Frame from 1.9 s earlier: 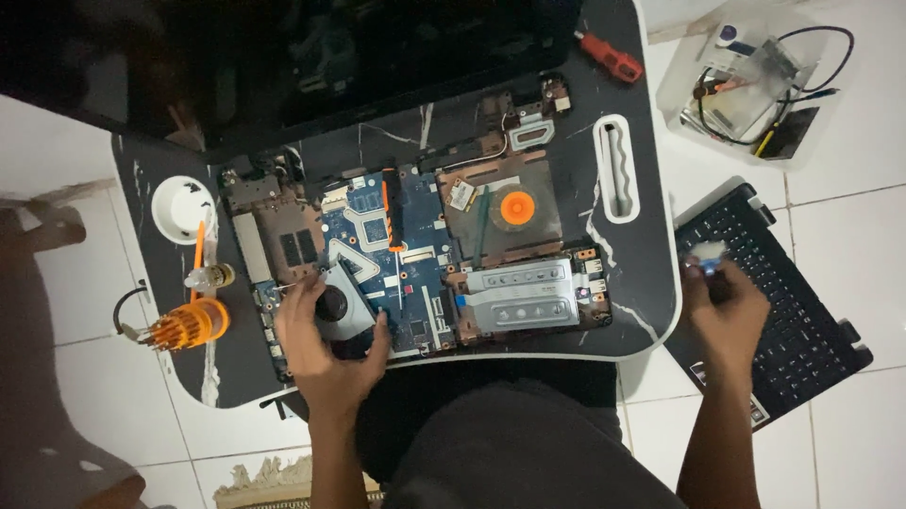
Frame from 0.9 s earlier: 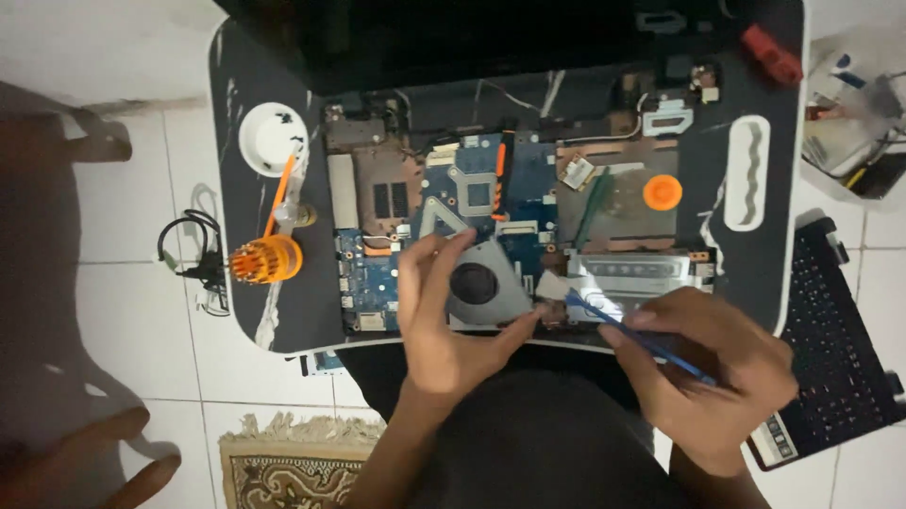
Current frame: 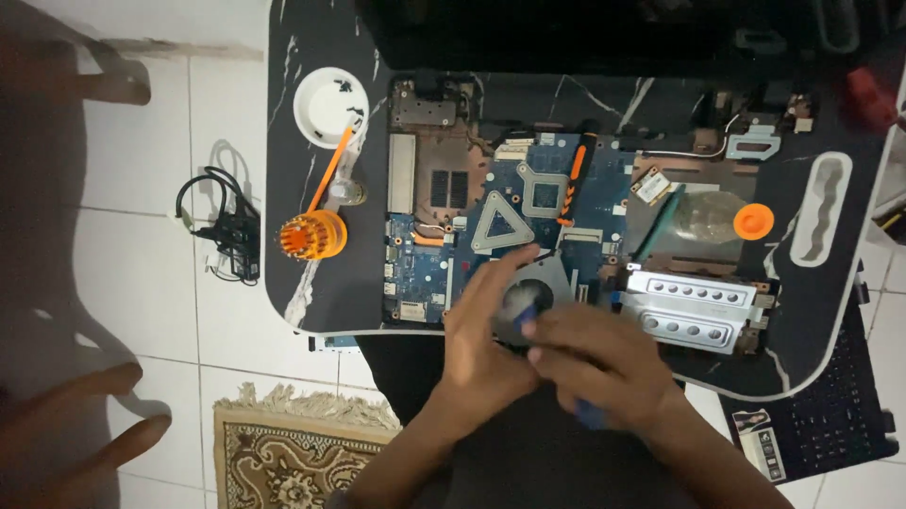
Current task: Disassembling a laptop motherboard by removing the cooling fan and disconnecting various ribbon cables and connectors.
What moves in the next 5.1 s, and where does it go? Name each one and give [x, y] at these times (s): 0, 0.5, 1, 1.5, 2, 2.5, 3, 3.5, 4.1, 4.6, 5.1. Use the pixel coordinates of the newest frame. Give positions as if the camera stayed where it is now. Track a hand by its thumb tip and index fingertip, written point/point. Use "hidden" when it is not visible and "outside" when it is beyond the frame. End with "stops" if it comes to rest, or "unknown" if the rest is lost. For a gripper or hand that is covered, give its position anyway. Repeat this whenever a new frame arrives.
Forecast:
silver laptop cooling fan: [532, 294] [511, 304] [503, 317] [492, 309] [486, 316] [469, 320] [471, 326] [488, 323] [449, 336] [489, 319] [503, 302]
blue cleaning brush: [555, 356] [514, 385] [513, 396] [589, 407] [522, 390] [534, 394] [543, 374] [575, 361] [626, 347] [597, 390] [608, 356]
left hand: [557, 357]/[535, 249] [520, 337]/[504, 259] [517, 377]/[501, 278] [435, 304]/[534, 260] [424, 299]/[515, 250] [403, 303]/[509, 269] [406, 318]/[507, 267] [424, 316]/[495, 285] [470, 359]/[471, 301] [519, 358]/[501, 302] [516, 346]/[516, 307]
right hand: [534, 367]/[536, 358] [497, 393]/[500, 387] [495, 399]/[509, 404] [589, 430]/[579, 425] [502, 402]/[502, 388] [530, 383]/[502, 394] [540, 381]/[511, 362] [563, 345]/[554, 348] [631, 350]/[618, 329] [526, 357]/[568, 391] [549, 341]/[575, 366]

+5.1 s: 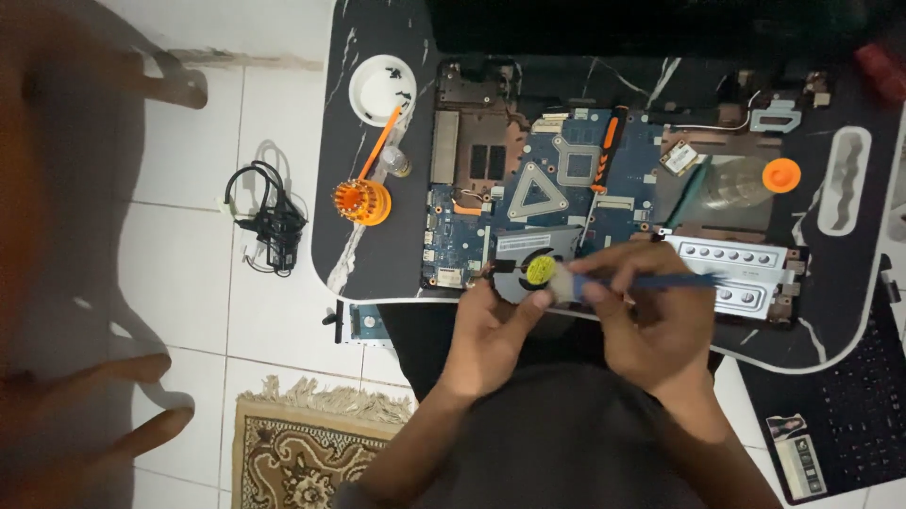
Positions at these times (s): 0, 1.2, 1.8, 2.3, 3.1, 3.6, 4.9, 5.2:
silver laptop cooling fan: [535, 263] [558, 317] [560, 316] [535, 338] [533, 289] [560, 261] [566, 273] [601, 279]
blue cleaning brush: [640, 283] [693, 349] [635, 357] [607, 340] [685, 315] [600, 340] [657, 321] [676, 357]
left hand: [547, 301]/[546, 269] [534, 331]/[537, 326] [538, 339]/[535, 330] [515, 337]/[505, 336] [514, 300]/[506, 278] [531, 304]/[539, 269] [558, 311]/[535, 283] [591, 316]/[582, 274]
right hand: [585, 273]/[609, 296] [629, 331]/[669, 334] [574, 353]/[598, 343] [566, 358]/[570, 366] [632, 319]/[655, 307] [566, 319]/[556, 299] [608, 286]/[618, 292] [641, 306]/[633, 306]

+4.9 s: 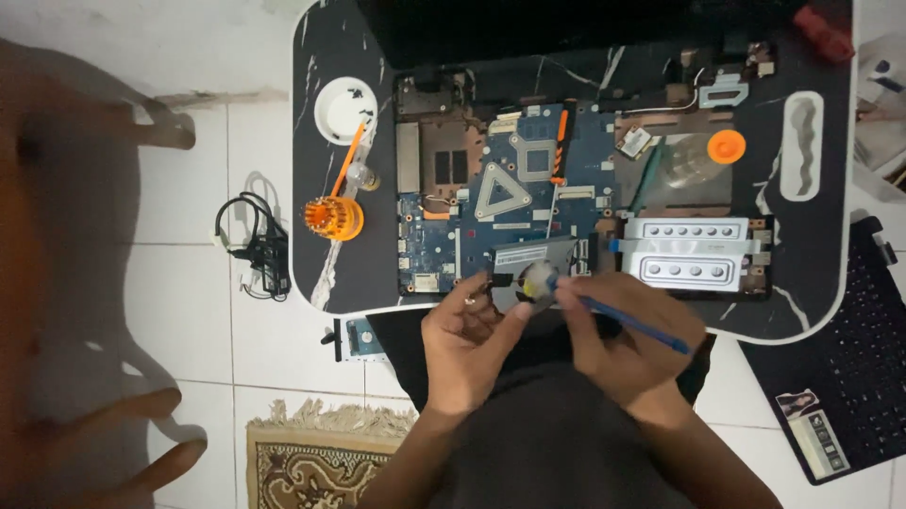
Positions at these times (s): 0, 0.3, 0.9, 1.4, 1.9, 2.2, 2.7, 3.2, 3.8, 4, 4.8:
silver laptop cooling fan: [529, 273] [560, 275] [593, 274] [612, 276] [595, 277] [600, 265] [579, 281] [577, 301] [609, 312] [604, 302] [564, 281]
blue cleaning brush: [612, 312] [632, 346] [680, 344] [714, 348] [728, 366] [692, 340] [805, 330] [663, 370] [678, 397] [677, 380] [700, 386]
left hand: [524, 311]/[502, 286] [556, 313]/[543, 272] [588, 303]/[585, 274] [611, 303]/[605, 270] [590, 299]/[573, 253] [611, 298]/[597, 250] [575, 299]/[565, 267] [609, 288]/[637, 234] [626, 312]/[681, 258] [619, 291]/[674, 236] [527, 254]/[647, 225]
right hand: [561, 282]/[572, 287] [594, 299]/[586, 300] [652, 297]/[641, 298] [686, 309]/[671, 313] [678, 319]/[694, 314] [646, 305]/[662, 297] [773, 316]/[775, 302] [621, 333]/[620, 321] [639, 357]/[633, 353] [644, 342]/[633, 340] [622, 358]/[626, 363]

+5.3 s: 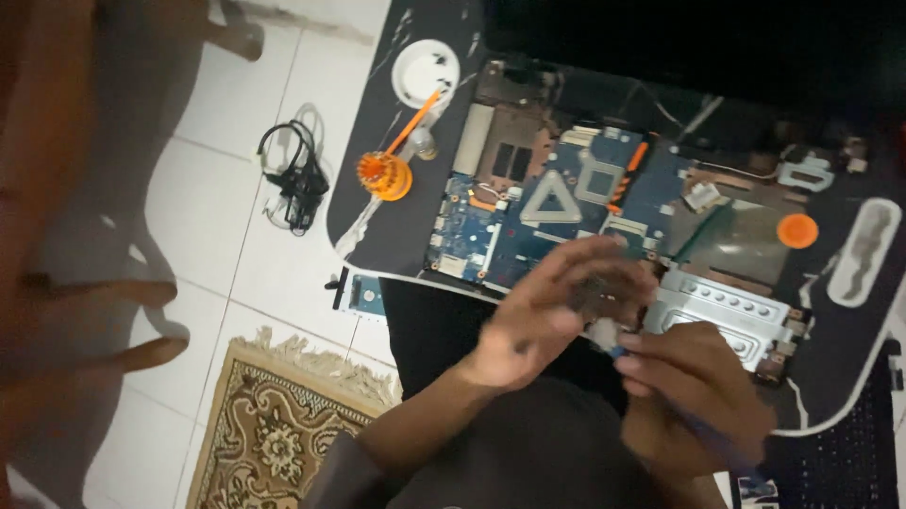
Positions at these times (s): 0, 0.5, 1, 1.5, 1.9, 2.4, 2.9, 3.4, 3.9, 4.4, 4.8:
silver laptop cooling fan: [606, 297] [368, 278] [346, 248] [361, 240] stops
blue cleaning brush: [665, 399] [641, 365] [739, 372] [803, 374] [741, 328] [776, 327] [773, 332] [816, 367] [901, 348] outside outside
orange and black screwdriver: [624, 188] [624, 188] [624, 188] [624, 188] [624, 188] [624, 188] [631, 173] [780, 295] [878, 308] [885, 231] [873, 226]
left hand: [573, 325]/[618, 241] [403, 269]/[362, 238] [379, 236]/[332, 219] [472, 234]/[445, 198] [471, 196]/[476, 179] [469, 190]/[474, 172] [608, 208]/[609, 197] [705, 339]/[736, 305] [722, 389]/[731, 331] [524, 293]/[510, 246] [552, 307]/[524, 228]
right hand: [624, 360]/[629, 363] [599, 337]/[602, 338] [692, 341]/[701, 341] [760, 360]/[731, 385] [718, 339]/[738, 310] [760, 332]/[766, 313] [757, 341]/[765, 322] [764, 369]/[788, 330] [827, 337]/[847, 334] [886, 254]/outside [872, 255]/[901, 266]

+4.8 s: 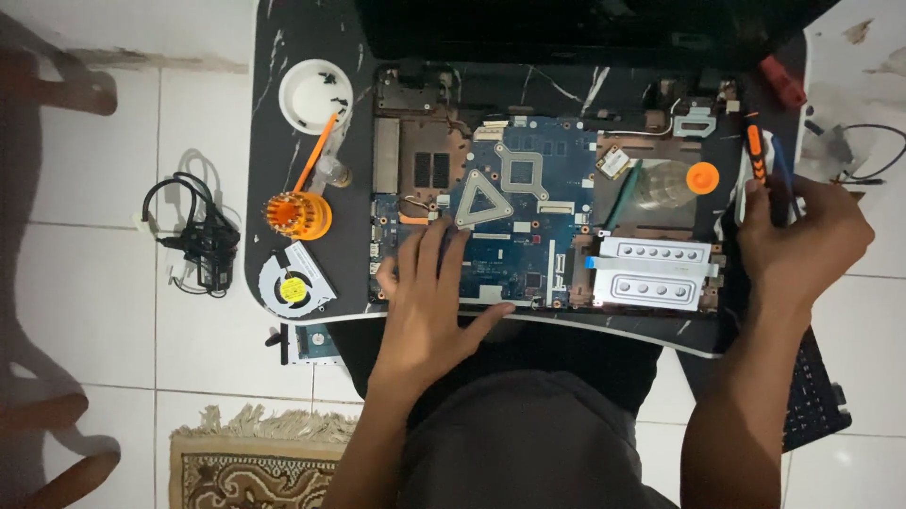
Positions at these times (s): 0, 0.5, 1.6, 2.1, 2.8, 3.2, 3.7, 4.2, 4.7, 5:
blue cleaning brush: [786, 177] [835, 227] [717, 273] [712, 269] [593, 187] [527, 143] [492, 98] [522, 135] [635, 221] [620, 219]
blue laptop motherboard: [510, 215] [510, 215] [510, 215] [510, 215] [511, 220] [495, 230] [486, 234] [486, 230] [511, 223] [511, 225]
left hand: [511, 305]/[465, 233] [513, 318]/[467, 220] [516, 306]/[474, 203] [483, 298]/[440, 234] [465, 296]/[419, 228] [470, 299]/[425, 231] [469, 305]/[419, 233] [467, 300]/[420, 229] [476, 298]/[424, 226] [475, 300]/[423, 232]
right hand: [760, 191]/[783, 196] [817, 227]/[797, 242] [645, 312]/[696, 253] [652, 289]/[693, 251] [602, 225]/[629, 242] [524, 149]/[515, 118] [509, 103]/[485, 93] [528, 142]/[511, 114] [631, 237]/[642, 215] [612, 229]/[620, 220]

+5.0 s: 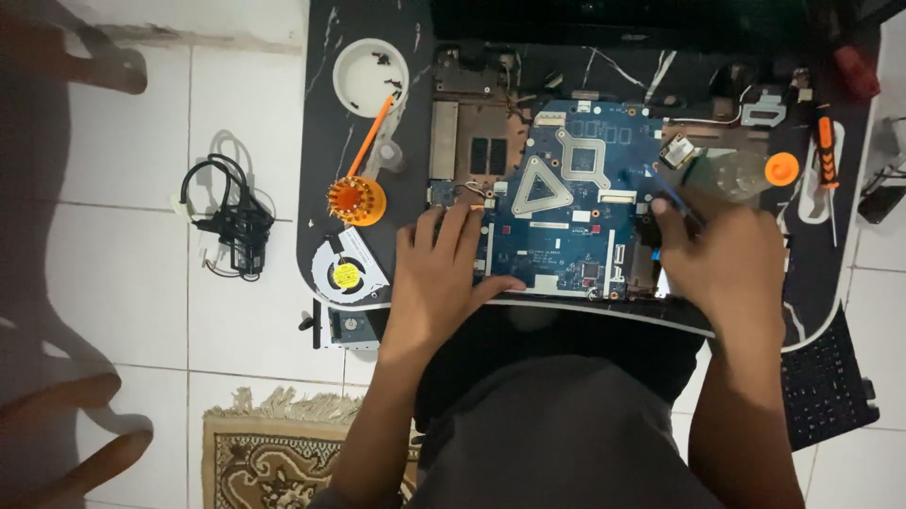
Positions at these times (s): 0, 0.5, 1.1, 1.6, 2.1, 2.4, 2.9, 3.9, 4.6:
blue cleaning brush: [675, 198] [665, 187] [665, 176] [667, 168] [666, 172] [671, 172] [678, 174] [679, 177] [671, 189]
left hand: [525, 278]/[472, 208] [525, 277]/[471, 208] [530, 289]/[477, 212] [535, 287]/[487, 210] [535, 289]/[486, 212] [533, 288]/[485, 219] [479, 266]/[449, 263] [441, 251]/[424, 224] [425, 244]/[418, 209]
right hand: [668, 208]/[673, 200] [658, 197]/[680, 183] [665, 193]/[684, 184] [663, 188]/[676, 186] [663, 194]/[679, 188] [671, 192]/[684, 188] [675, 195]/[679, 190] [681, 203]/[684, 198] [623, 210]/[621, 218]

